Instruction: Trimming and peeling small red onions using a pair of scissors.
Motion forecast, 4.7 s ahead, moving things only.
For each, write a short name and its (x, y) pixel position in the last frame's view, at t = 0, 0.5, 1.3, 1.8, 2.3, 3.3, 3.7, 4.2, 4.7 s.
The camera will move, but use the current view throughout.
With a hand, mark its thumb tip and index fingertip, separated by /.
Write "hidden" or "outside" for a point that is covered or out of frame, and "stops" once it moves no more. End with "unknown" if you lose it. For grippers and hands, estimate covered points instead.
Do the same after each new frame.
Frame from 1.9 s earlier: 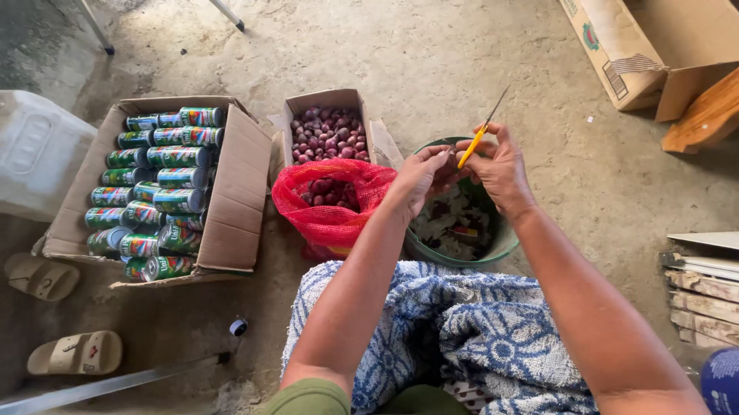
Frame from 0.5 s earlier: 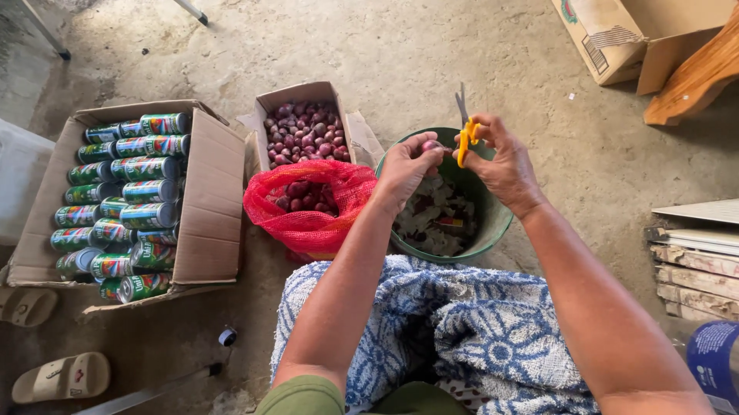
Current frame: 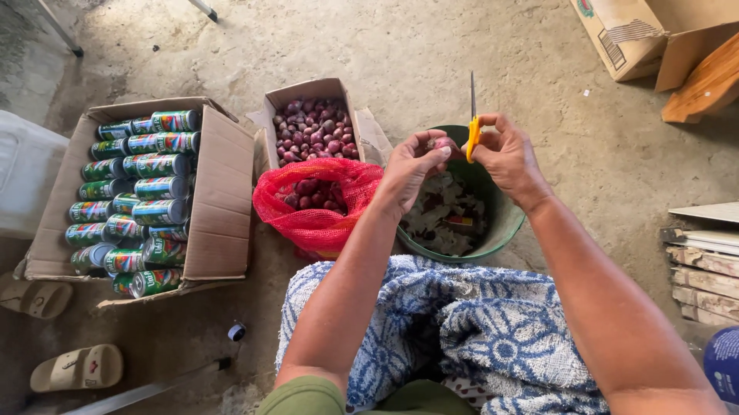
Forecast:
yellow-handled scissors: (473, 122) (496, 122) (481, 124) (486, 135) (469, 146) (466, 167) stops
left hand: (445, 151)/(444, 134) (433, 147)/(435, 125) (449, 154)/(458, 133) (440, 143)/(454, 138) (456, 173)/(435, 181) (445, 170)/(446, 143) (452, 168)/(450, 149) (451, 171)/(447, 149) (446, 159)/(449, 142)
right hand: (468, 147)/(472, 125) (489, 144)/(493, 127) (472, 149)/(477, 131) (487, 158)/(488, 140) (478, 168)/(477, 146) (475, 200)/(479, 168) (477, 195)/(482, 161) (484, 192)/(476, 169) (475, 201)/(481, 169)

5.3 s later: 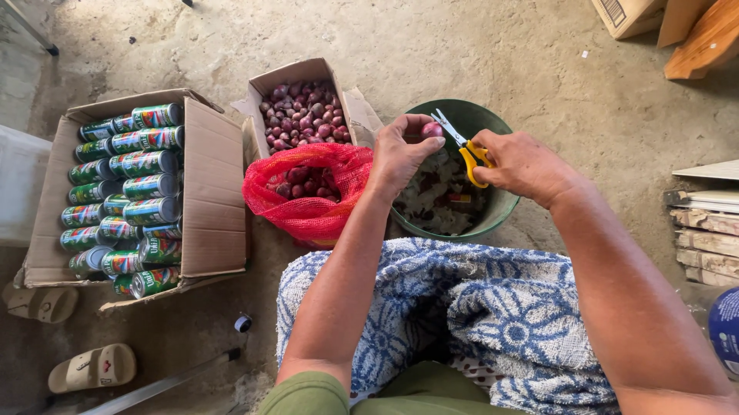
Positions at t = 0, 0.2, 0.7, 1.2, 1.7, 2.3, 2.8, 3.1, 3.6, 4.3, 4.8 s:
left hand: (440, 139)/(433, 123) (440, 140)/(432, 122) (441, 141)/(436, 124) (440, 142)/(434, 124) (439, 143)/(427, 119) (441, 141)/(425, 115) stops

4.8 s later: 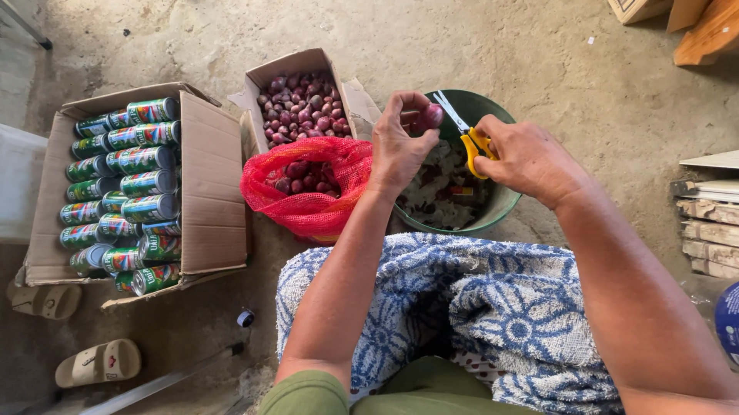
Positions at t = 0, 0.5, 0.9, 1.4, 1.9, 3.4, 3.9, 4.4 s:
yellow-handled scissors: (466, 131) (468, 122) (465, 123) (459, 126) (470, 119) (449, 133) stops
small red onion: (431, 116) (435, 111) (430, 114) (425, 117) (424, 114) (416, 130) stops
left hand: (436, 129)/(425, 103) (427, 114)/(432, 98) (420, 113)/(434, 98) (410, 107)/(436, 101) (410, 103)/(439, 105) (411, 114)/(419, 132) (414, 117)/(426, 141) (416, 117)/(427, 142)
right hand: (475, 161)/(482, 135) (476, 161)/(482, 121) (476, 155)/(481, 122) (468, 165)/(476, 123) (476, 152)/(481, 119) (464, 169)/(464, 125) stops

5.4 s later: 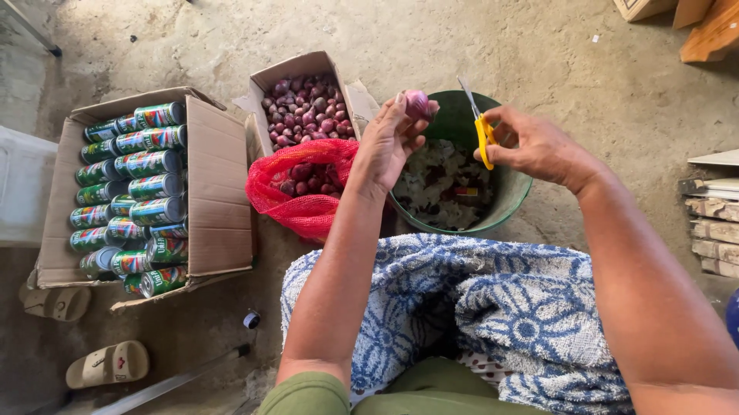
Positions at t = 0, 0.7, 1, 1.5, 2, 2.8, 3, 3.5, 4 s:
yellow-handled scissors: (479, 120) (454, 136) (455, 136) (453, 141) (455, 139) (475, 148) stops
small red onion: (417, 105) (424, 114) (428, 116) (427, 121) (428, 123) hidden hidden hidden hidden
left hand: (400, 97)/(412, 94) (415, 108)/(415, 97) (417, 110)/(416, 100) (419, 114)/(419, 106) (418, 114)/(421, 107) (293, 100)/(290, 90) (297, 121)/(299, 111) (282, 108)/(276, 99) (324, 242)/(335, 238)
right hand: (475, 157)/(483, 121) (453, 167)/(456, 143) (459, 162)/(453, 146) (459, 165)/(455, 164) (457, 166)/(454, 161) (483, 176)/(485, 146) (480, 178)/(475, 153) stops

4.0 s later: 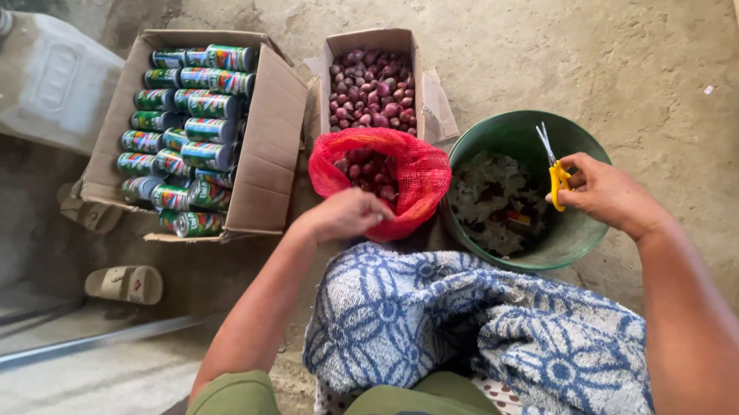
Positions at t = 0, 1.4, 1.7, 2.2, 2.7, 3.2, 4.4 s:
yellow-handled scissors: (554, 166) (567, 147) (593, 131) (556, 147) (562, 148) (552, 155) (547, 166)
small red onion: hidden (419, 123) (512, 103) (526, 129) (525, 136) stops
left hand: (380, 215)/(390, 214) (403, 128)/(416, 110) (494, 107)/(503, 92) (523, 141)/(528, 116) (524, 143)/(527, 119) (523, 145)/(525, 122) (522, 150)/(522, 127)
right hand: (555, 197)/(558, 169) (568, 180)/(574, 150) (585, 170)/(599, 126) (556, 195)/(578, 140) (563, 189)/(580, 145) (551, 192)/(569, 156) (548, 198)/(552, 174)

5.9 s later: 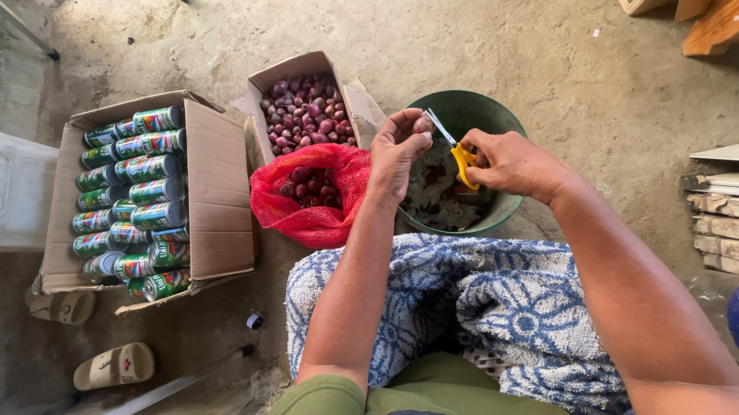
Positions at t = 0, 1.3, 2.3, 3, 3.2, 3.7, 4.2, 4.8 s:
yellow-handled scissors: (455, 146) (450, 141) (442, 141) (448, 134) (452, 129) (454, 131) (451, 132) (462, 121)
small red onion: (423, 127) (417, 128) (415, 122) (424, 117) (425, 117) (412, 112) stops
left hand: (428, 137)/(418, 113) (404, 115)/(426, 122) (400, 115)/(415, 109) (413, 118)/(416, 105) (416, 118)/(420, 105) (403, 119)/(401, 102) (411, 122)/(404, 103) (408, 119)/(407, 101)
right hand: (467, 173)/(465, 150) (458, 176)/(462, 140) (451, 177)/(456, 140) (455, 169)/(463, 131) (458, 165)/(466, 130) (464, 167)/(472, 129) (460, 169)/(469, 130) (465, 161)/(479, 125)

